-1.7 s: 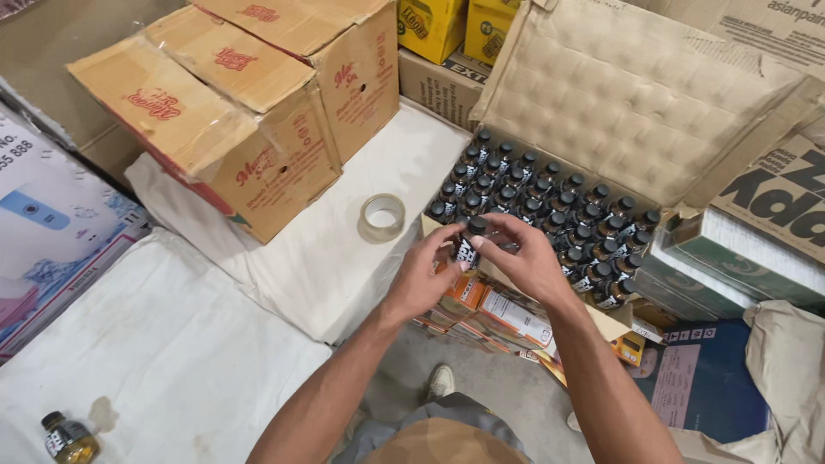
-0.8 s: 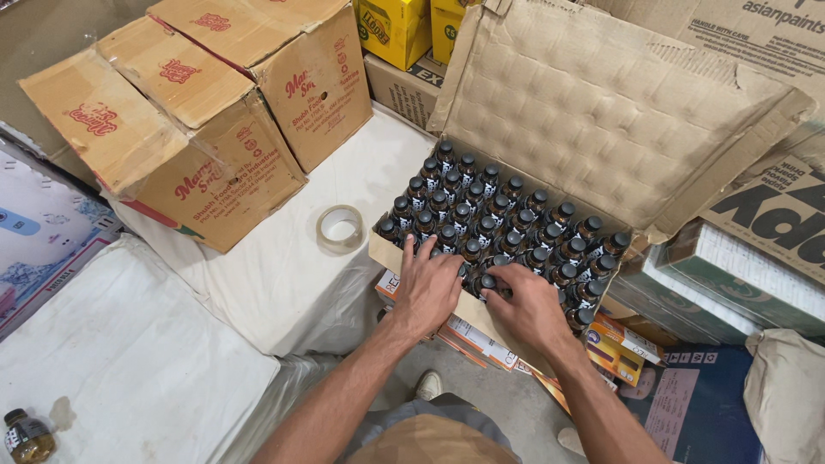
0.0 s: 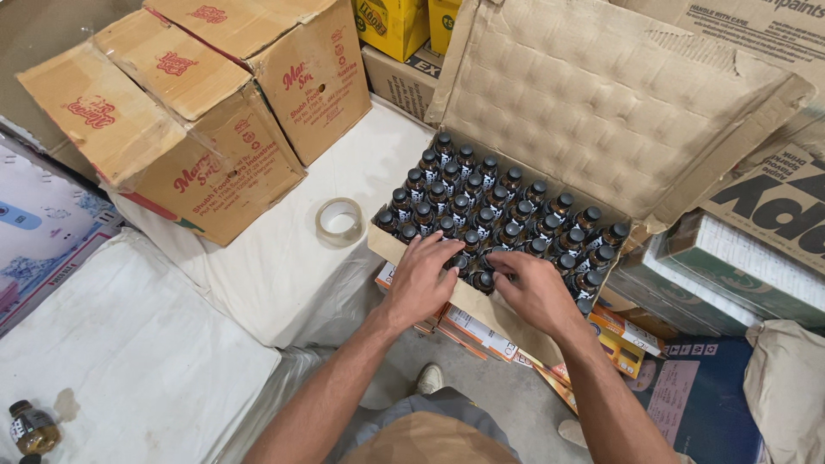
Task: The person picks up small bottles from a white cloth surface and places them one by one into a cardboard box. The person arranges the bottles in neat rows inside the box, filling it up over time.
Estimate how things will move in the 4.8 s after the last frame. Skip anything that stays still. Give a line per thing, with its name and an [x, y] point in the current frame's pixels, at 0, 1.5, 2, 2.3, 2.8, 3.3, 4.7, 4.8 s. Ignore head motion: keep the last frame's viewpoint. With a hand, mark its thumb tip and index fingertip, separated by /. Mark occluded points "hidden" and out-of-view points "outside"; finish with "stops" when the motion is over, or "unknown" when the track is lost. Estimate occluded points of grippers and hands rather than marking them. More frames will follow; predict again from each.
small black-capped Appy Fizz bottle: hidden outside outside outside [135, 395] [285, 310] [516, 291] [513, 294]
left hand: [455, 270]/[464, 245] outside/[65, 455] outside outside [132, 390]/[126, 383] [266, 320]/[276, 289] [509, 268]/[513, 260] [508, 265]/[512, 259]
right hand: [497, 278]/[487, 256] [95, 447]/[86, 425] outside/[58, 457] outside/[61, 451] [123, 428]/[130, 371] [287, 339]/[296, 297] [510, 303]/[517, 281] [510, 306]/[515, 284]

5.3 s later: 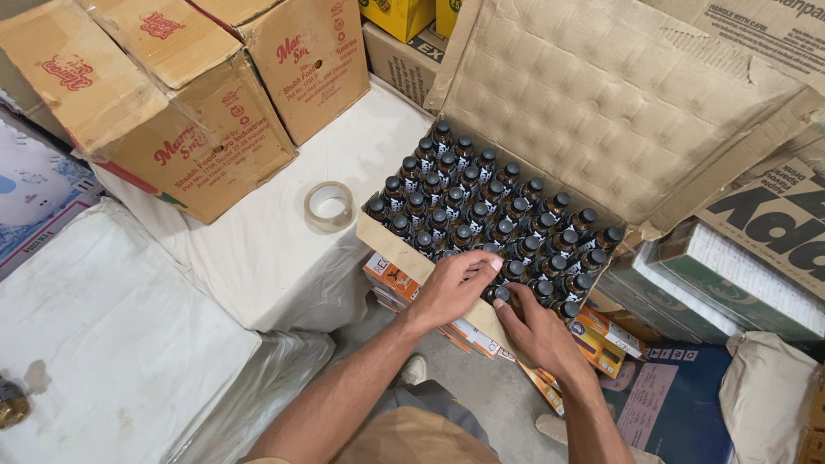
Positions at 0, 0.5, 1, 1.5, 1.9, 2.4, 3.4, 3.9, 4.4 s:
small black-capped Appy Fizz bottle: [10, 403] [10, 403] [10, 403] [10, 403] [10, 403] [11, 387] [207, 275] [401, 244] [539, 293]
left hand: [496, 264]/[502, 263] [489, 278]/[495, 258] [313, 285]/[315, 230] [112, 359]/[111, 321] [3, 412]/outside [13, 400]/outside [178, 297]/[178, 253] [390, 270]/[393, 223] [522, 307]/[535, 267]
right hand: [499, 302]/[504, 290] [500, 311]/[512, 280] [338, 294]/[339, 242] [136, 336]/[131, 299] [1, 389]/[23, 369] outside [174, 291]/[194, 261] [391, 256]/[400, 227] [542, 293]/[556, 274]

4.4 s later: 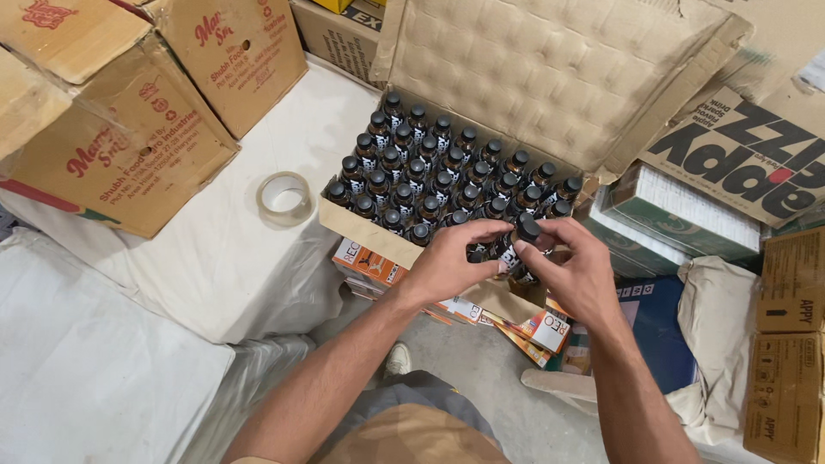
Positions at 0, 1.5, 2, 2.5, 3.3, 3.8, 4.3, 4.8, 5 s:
small black-capped Appy Fizz bottle: [517, 250] [472, 248] hidden hidden hidden hidden hidden hidden hidden
small black-capped Appy Fizz bottle: outside outside outside outside outside outside [91, 334] [288, 264] [366, 248]
left hand: [504, 266]/[511, 224] [461, 249]/[466, 221] [270, 301]/[276, 275] [11, 441]/outside outside outside [72, 374]/[50, 330] [281, 296]/[272, 248] [360, 278]/[353, 228]
right hand: [521, 248]/[531, 228] [467, 245]/[467, 220] [275, 300]/[271, 273] [18, 445]/[22, 401] outside outside [39, 363]/[74, 327] [272, 288]/[287, 251] [364, 270]/[374, 233]

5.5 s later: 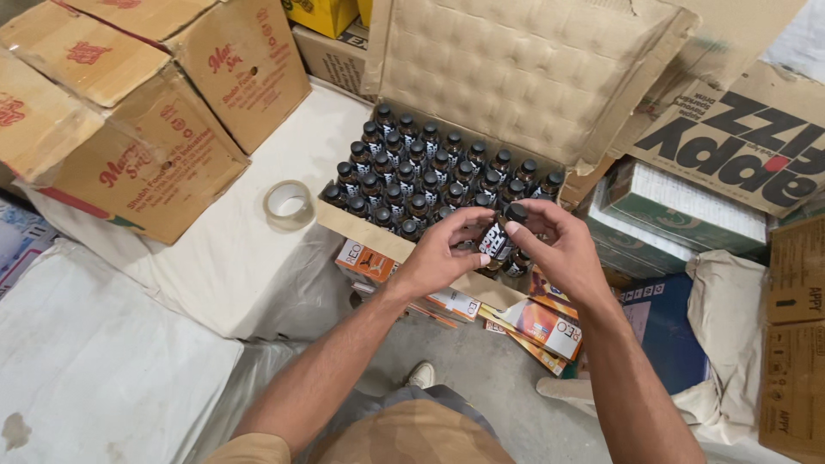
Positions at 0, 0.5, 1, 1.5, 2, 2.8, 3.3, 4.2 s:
small black-capped Appy Fizz bottle: [499, 237] [526, 266] [524, 269] [523, 274] [523, 274] hidden hidden hidden
left hand: [488, 260]/[492, 211] [518, 274]/[533, 233] [510, 279]/[527, 251] [512, 284]/[531, 255] [510, 286]/[527, 262] [493, 228]/[496, 195] [488, 222]/[488, 184] [415, 182]/[423, 154]
right hand: [512, 231]/[516, 208] [527, 268]/[535, 247] [530, 262]/[564, 230] [530, 257]/[554, 248] [529, 267]/[548, 254] [507, 230]/[521, 196] [496, 227]/[503, 195] [428, 183]/[434, 153]

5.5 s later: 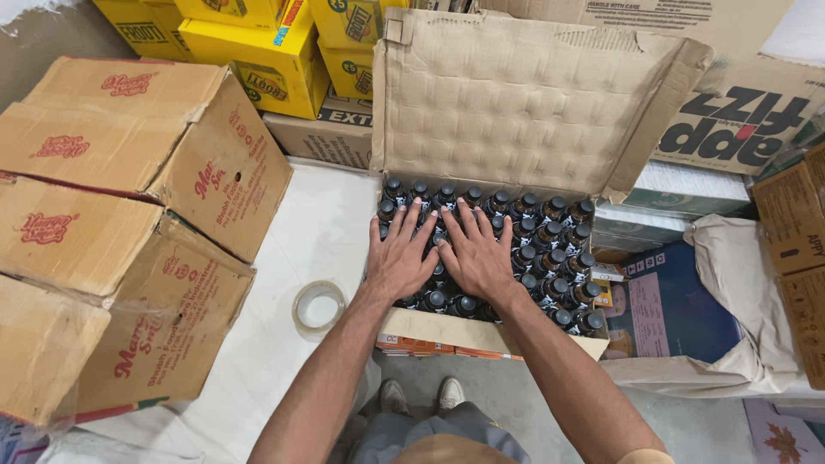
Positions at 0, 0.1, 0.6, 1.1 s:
left hand: [434, 250]/[435, 214] [434, 251]/[434, 215] [418, 233]/[420, 204] [417, 235]/[418, 200]
right hand: [443, 245]/[443, 210] [442, 245]/[444, 210] [426, 228]/[423, 195] [426, 230]/[422, 206]

